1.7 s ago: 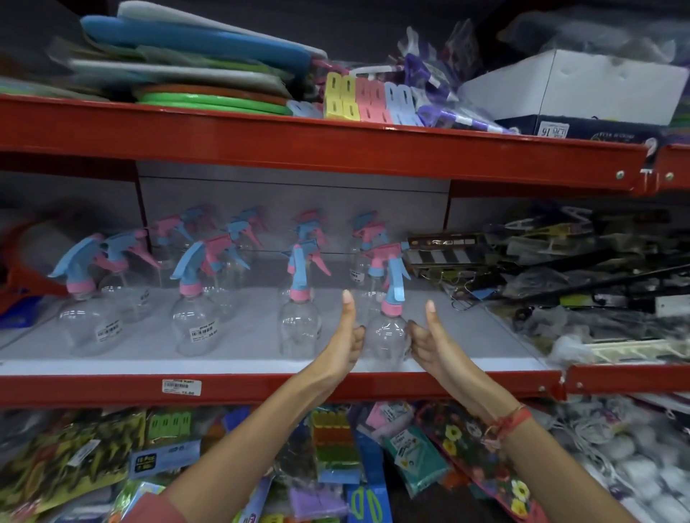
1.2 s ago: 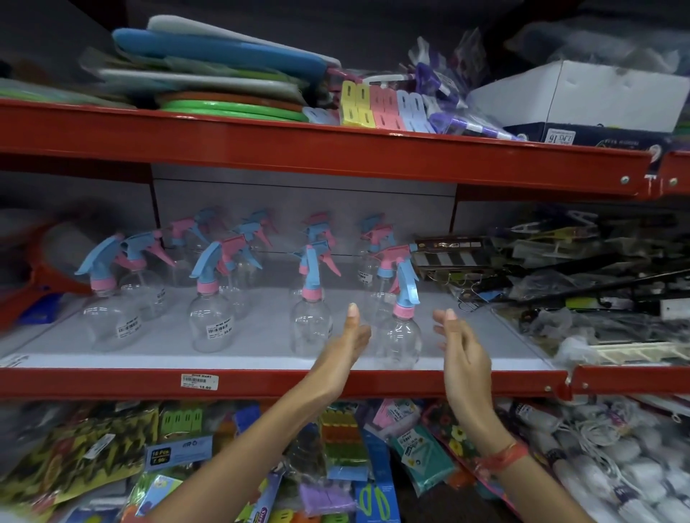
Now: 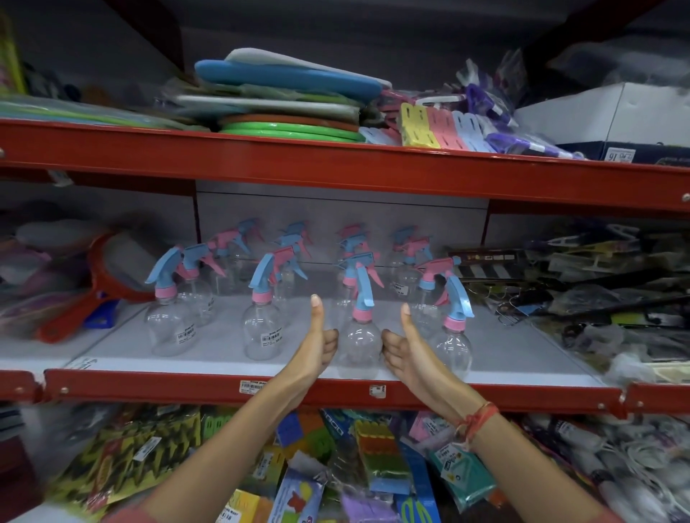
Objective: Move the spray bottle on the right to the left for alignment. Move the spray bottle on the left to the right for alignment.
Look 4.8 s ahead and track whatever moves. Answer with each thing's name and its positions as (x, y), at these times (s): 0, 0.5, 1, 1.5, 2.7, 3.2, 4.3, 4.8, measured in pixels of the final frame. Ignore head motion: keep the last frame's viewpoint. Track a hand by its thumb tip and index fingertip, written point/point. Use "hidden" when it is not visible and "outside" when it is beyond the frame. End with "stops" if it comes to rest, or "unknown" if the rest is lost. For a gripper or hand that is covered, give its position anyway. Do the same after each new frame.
clear spray bottle with blue and pink trigger: (262, 314) (262, 314) (262, 314) (260, 313) (253, 328) stops
clear spray bottle with blue and pink trigger: (168, 308) (168, 308) (168, 308) (168, 308) (168, 308) (168, 308) (143, 323) (140, 324)
left hand: (320, 293)/(355, 330) (328, 311)/(347, 335) (219, 312)/(256, 322) (212, 288)/(234, 305) (182, 313)/(228, 330) (69, 292)/(127, 302) (71, 293)/(131, 324) (52, 297)/(91, 331)
right hand: (401, 309)/(383, 330) (402, 316)/(394, 325) (323, 314)/(304, 311) (277, 299)/(284, 309) (260, 318)/(270, 325) (175, 304)/(188, 304) (143, 300)/(158, 323) (164, 282)/(170, 299)

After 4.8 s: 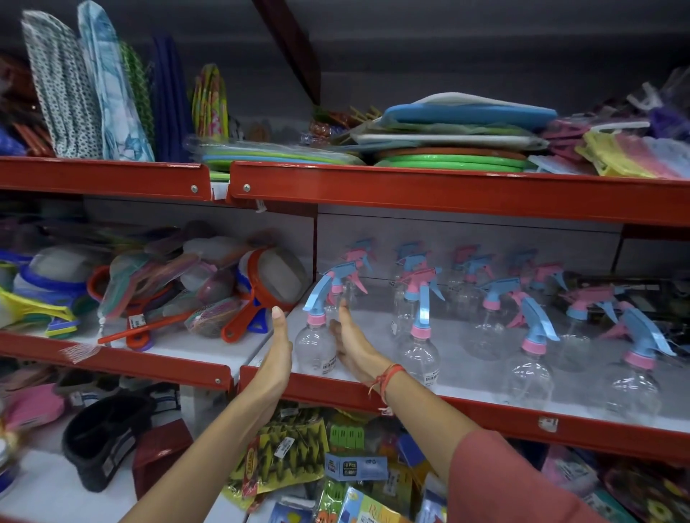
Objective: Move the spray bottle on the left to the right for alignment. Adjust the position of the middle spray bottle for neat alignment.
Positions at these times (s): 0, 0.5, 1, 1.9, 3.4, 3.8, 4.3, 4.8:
left hand: (281, 306)/(281, 336) (275, 295)/(300, 331) (274, 301)/(288, 320) (396, 325)/(390, 339) (385, 311)/(389, 344) (398, 321)/(426, 338) (507, 352)/(498, 360) (509, 329)/(498, 356)
right hand: (341, 297)/(330, 311) (346, 312)/(334, 323) (346, 313)/(338, 324) (447, 322)/(426, 333) (463, 325)/(434, 361) (515, 343)/(468, 361) (578, 340)/(549, 343) (585, 336)/(538, 358)

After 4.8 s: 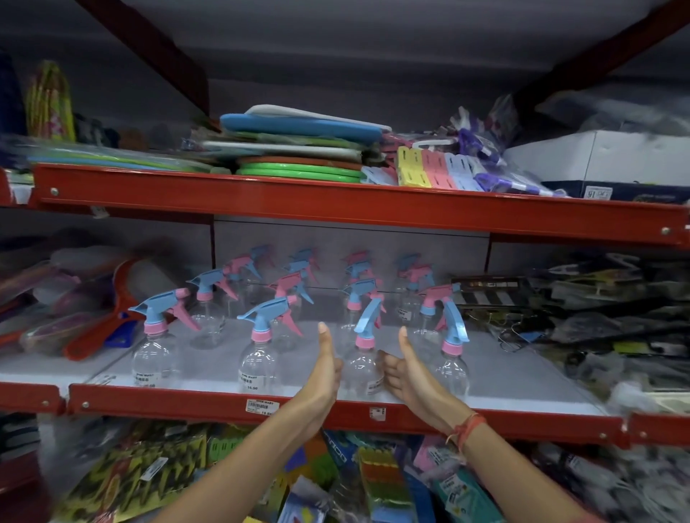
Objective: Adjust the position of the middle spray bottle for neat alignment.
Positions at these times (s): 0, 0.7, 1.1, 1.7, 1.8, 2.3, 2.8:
left hand: (326, 327)/(338, 353) (318, 327)/(338, 350) (332, 348)/(354, 360) (430, 346)/(433, 362) (423, 340)/(428, 355) (419, 336)/(427, 350) (431, 336)/(436, 344)
right hand: (400, 330)/(381, 353) (403, 342)/(381, 364) (454, 349)/(417, 363) (486, 330)/(446, 350) (490, 332)/(448, 353) (513, 350)/(473, 370) (512, 350)/(481, 365)

